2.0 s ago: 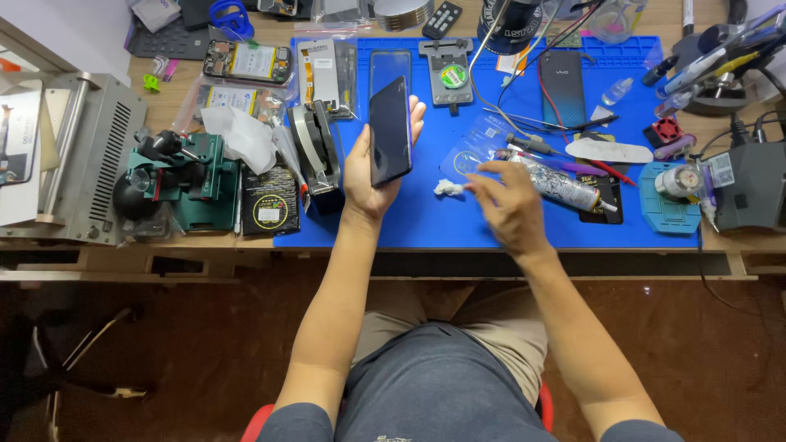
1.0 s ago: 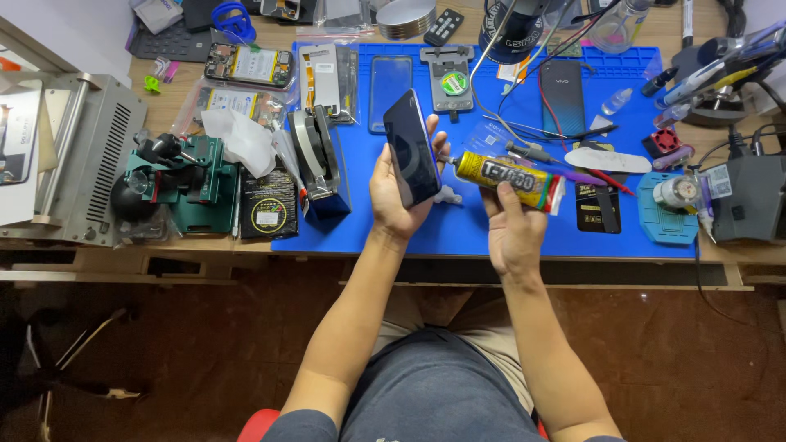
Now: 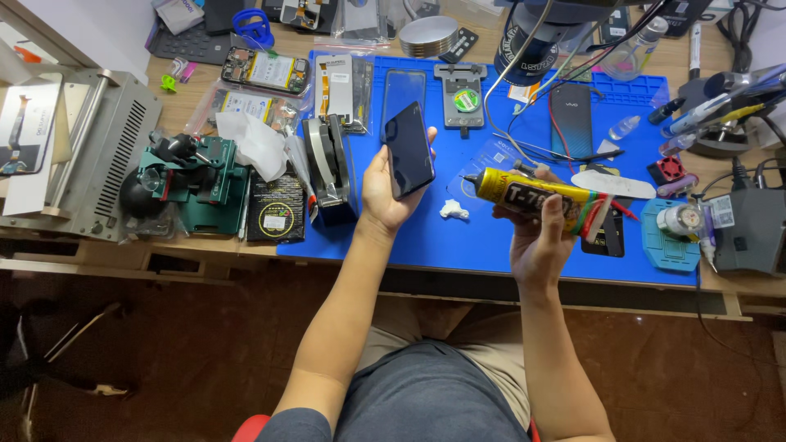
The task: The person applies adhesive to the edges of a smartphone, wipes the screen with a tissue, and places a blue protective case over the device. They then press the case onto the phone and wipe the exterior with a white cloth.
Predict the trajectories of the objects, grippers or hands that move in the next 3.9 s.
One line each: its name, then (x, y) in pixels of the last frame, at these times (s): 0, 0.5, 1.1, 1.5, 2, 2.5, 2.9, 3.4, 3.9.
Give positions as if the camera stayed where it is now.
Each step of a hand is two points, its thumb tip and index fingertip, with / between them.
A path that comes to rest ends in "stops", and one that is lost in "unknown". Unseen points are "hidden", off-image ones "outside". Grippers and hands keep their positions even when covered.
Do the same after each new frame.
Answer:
yellow T-7000 glue tube: (536, 201) (515, 205) (512, 205) (512, 205) (512, 206) (511, 208) (510, 209) (532, 204) (535, 204)
right hand: (560, 204)/(544, 180) (500, 205)/(512, 188) (501, 206)/(510, 190) (499, 206)/(525, 190) (499, 203)/(526, 189) (504, 206)/(520, 192) (503, 206)/(512, 198) (538, 201)/(540, 190) (546, 203)/(546, 193)

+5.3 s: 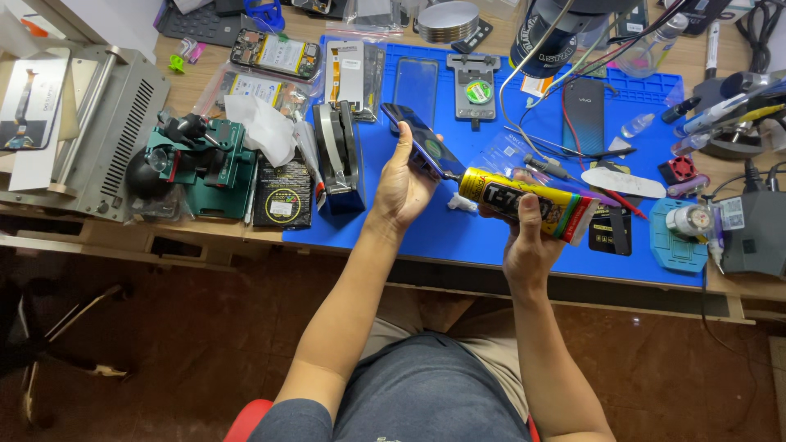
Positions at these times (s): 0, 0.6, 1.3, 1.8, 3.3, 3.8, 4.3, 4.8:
black smartphone with purple edges: (424, 141) (423, 141) (425, 142) (423, 138) (428, 135) (429, 141) (416, 148) (415, 164)
yellow T-7000 glue tube: (524, 203) (525, 204) (528, 205) (532, 203) (514, 208) (516, 210) (547, 204) (566, 214)
left hand: (402, 128)/(428, 137) (401, 129)/(424, 139) (402, 128)/(425, 141) (383, 128)/(428, 135) (390, 126)/(431, 124) (395, 134)/(434, 129) (386, 140)/(420, 140) (375, 147)/(422, 129)
right hand: (529, 200)/(534, 187) (531, 199)/(534, 186) (532, 202)/(540, 189) (550, 208)/(532, 212) (508, 213)/(506, 209) (501, 214)/(504, 205) (547, 202)/(559, 210) (515, 218)/(517, 193)

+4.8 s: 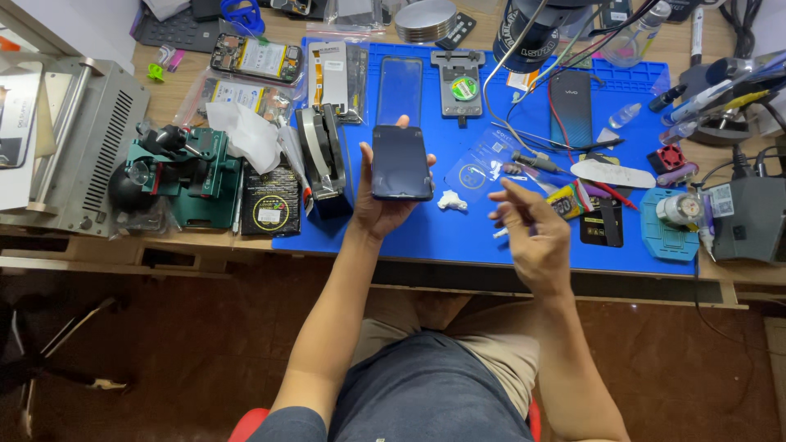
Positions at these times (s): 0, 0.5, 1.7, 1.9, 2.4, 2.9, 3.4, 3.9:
black smartphone with purple edges: (400, 162) (400, 168) (403, 164) (405, 164) (407, 158) (404, 165) (401, 173) (410, 187)
left hand: (358, 147)/(406, 126) (357, 153)/(407, 125) (363, 151)/(402, 124) (366, 150)/(400, 124) (371, 147)/(393, 129) (366, 153)/(396, 124) (356, 160)/(403, 124) (373, 181)/(415, 130)
right hand: (503, 213)/(503, 188) (418, 233)/(433, 193) (436, 211)/(445, 199) (441, 208)/(449, 197) (450, 193)/(454, 185) (443, 220)/(492, 160) (443, 225)/(477, 159) (440, 241)/(460, 170)

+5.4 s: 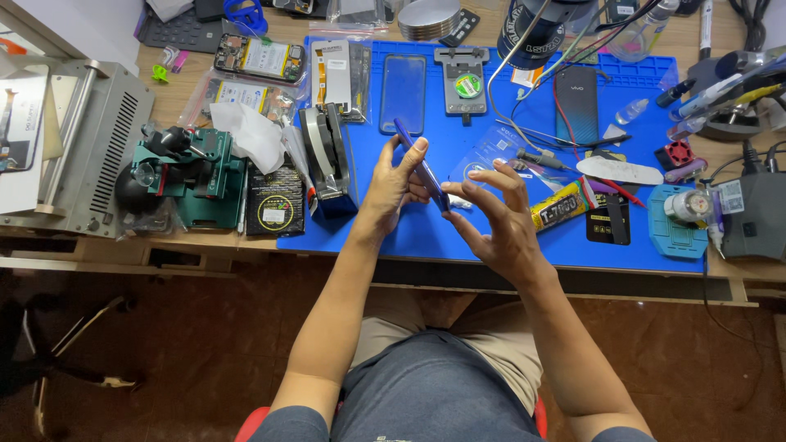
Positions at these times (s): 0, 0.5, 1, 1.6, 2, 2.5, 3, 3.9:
black smartphone with purple edges: (422, 168) (421, 166) (423, 170) (417, 168) (415, 174) (412, 142) stops
left hand: (427, 146)/(405, 144) (425, 145)/(405, 150) (417, 145)/(407, 153) (405, 154)/(411, 139) (394, 162)/(416, 134) (380, 144)/(424, 133) (355, 145)/(403, 124) (354, 138)/(404, 122)
right hand: (446, 218)/(465, 186) (447, 214)/(458, 195) (443, 220)/(470, 205) (432, 213)/(512, 143) (449, 225)/(521, 150) (533, 227)/(557, 173) (452, 263)/(496, 191) (492, 231)/(532, 174)

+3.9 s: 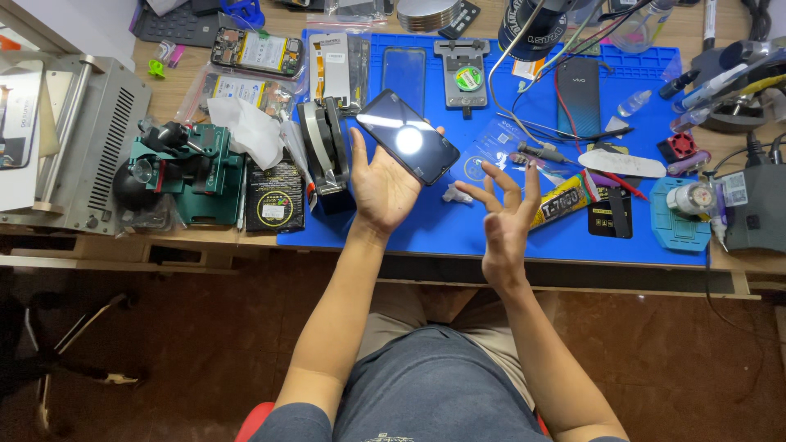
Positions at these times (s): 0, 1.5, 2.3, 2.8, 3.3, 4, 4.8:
black smartphone with purple edges: (408, 138) (425, 171) (434, 180) stops
small white tissue wad: (456, 194) (505, 187) (461, 192) (455, 203) (461, 204) (468, 202) (510, 182)
left hand: (352, 133)/(403, 116) (409, 189)/(385, 172) (424, 222)/(422, 190) (451, 212)/(455, 193) (461, 213)/(455, 198) (453, 212)/(459, 205) (471, 216)/(470, 177)
right hand: (492, 225)/(533, 168) (513, 198)/(582, 156) (477, 205)/(492, 168) (456, 216)/(457, 202) (468, 215)/(471, 215) (471, 206)/(473, 210) (507, 187)/(514, 193)

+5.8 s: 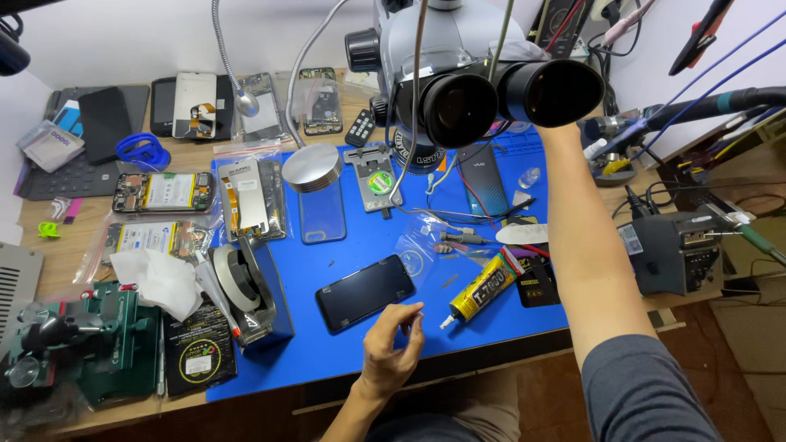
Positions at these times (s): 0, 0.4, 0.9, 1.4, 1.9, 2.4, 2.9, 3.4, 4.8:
small white tissue wad: hidden hidden (472, 189) (403, 296) (401, 319) (400, 308) (399, 316) (367, 303) (370, 335)
left hand: (421, 326)/(422, 312) (416, 324)/(417, 310) (409, 324)/(410, 309) (403, 307)/(401, 296) (405, 328)/(406, 311) (396, 318)/(399, 301) (394, 321)/(405, 307) (343, 295)/(389, 276) (303, 330)/(363, 267)
right hand: (534, 82)/(551, 76) (566, 56)/(566, 66) (478, 195)/(469, 189) (413, 299)/(410, 297) (404, 333)/(410, 328) (422, 329)/(414, 318) (432, 323)/(423, 321) (426, 314)/(415, 293) (370, 348)/(375, 346)

